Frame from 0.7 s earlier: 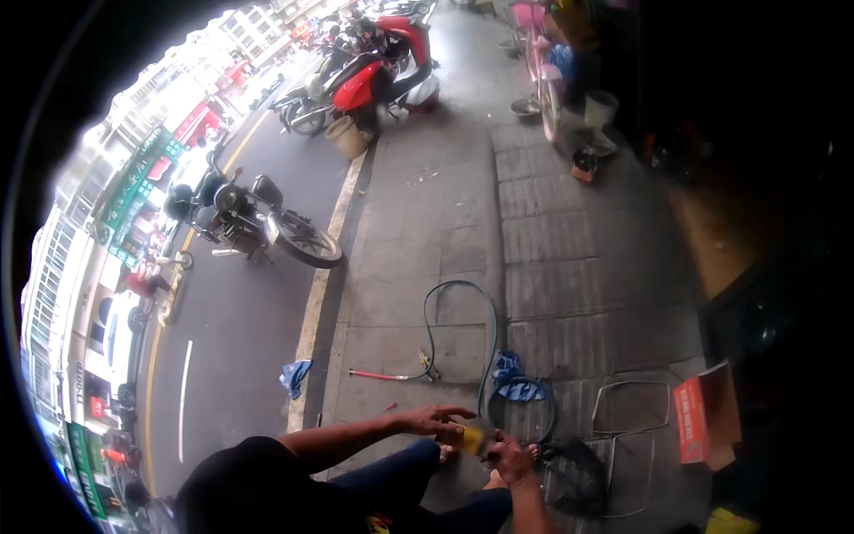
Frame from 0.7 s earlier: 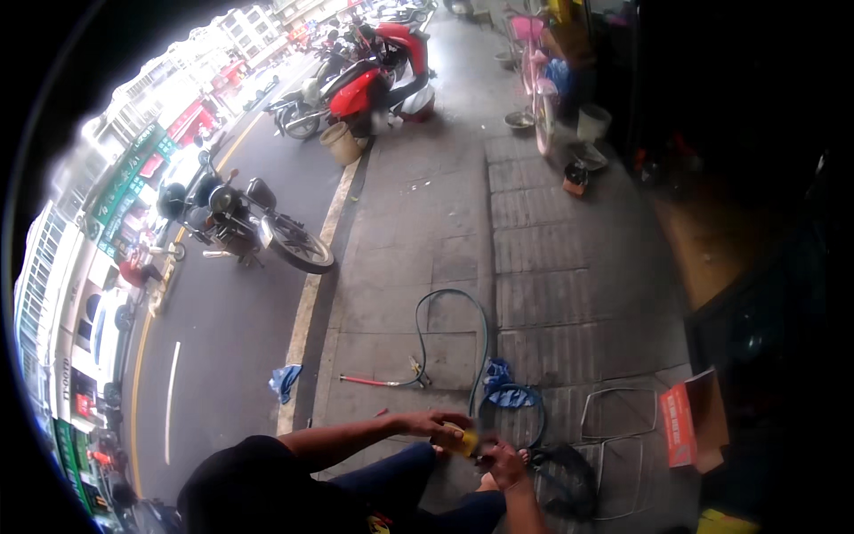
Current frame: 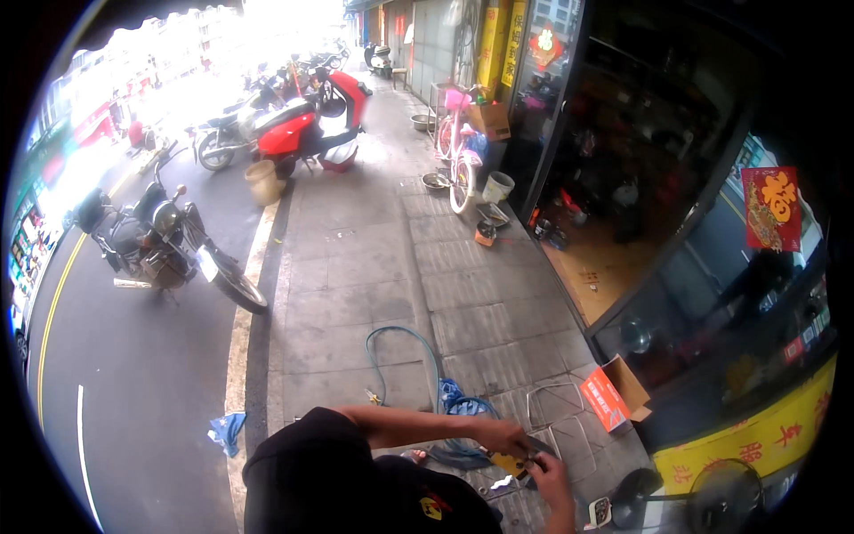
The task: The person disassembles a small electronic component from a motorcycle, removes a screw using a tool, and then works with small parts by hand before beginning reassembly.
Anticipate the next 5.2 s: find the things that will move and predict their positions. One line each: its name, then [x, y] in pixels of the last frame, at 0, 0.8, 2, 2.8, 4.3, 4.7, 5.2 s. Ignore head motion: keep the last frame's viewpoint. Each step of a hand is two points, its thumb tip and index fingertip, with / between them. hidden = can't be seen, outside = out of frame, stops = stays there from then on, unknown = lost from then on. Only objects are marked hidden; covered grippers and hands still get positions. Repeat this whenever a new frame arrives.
small yellow plastic container: [510, 462] outside outside hidden hidden hidden hidden
left hand: [524, 457]/[518, 457] outside outside unknown
right hand: [527, 462]/[529, 462] outside unknown

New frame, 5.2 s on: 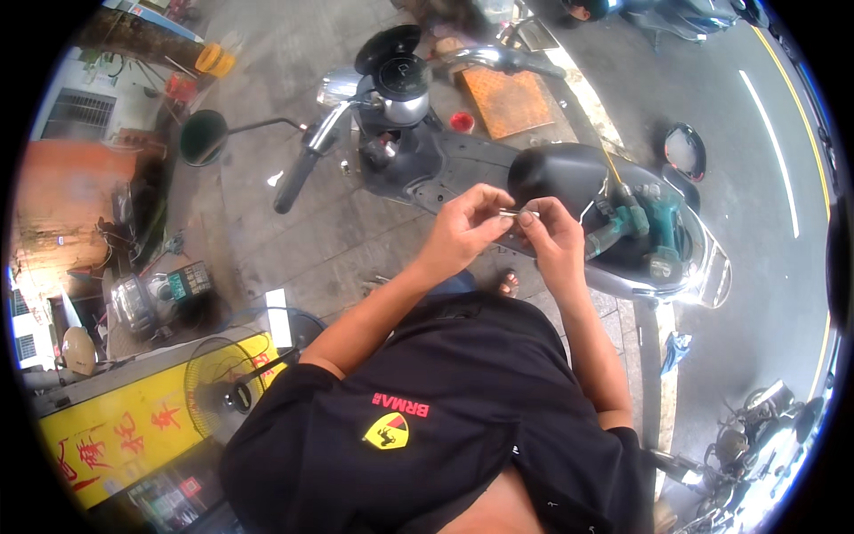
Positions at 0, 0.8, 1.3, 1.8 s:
small metal screw part: [515, 214] [512, 252] [511, 263] [503, 229]
left hand: [504, 221]/[503, 219] [499, 261]/[500, 255] [503, 271]/[501, 267] [495, 230]/[496, 232]
right hand: [522, 215]/[522, 215] [514, 260]/[516, 250] [518, 277]/[520, 270] [507, 234]/[512, 232]

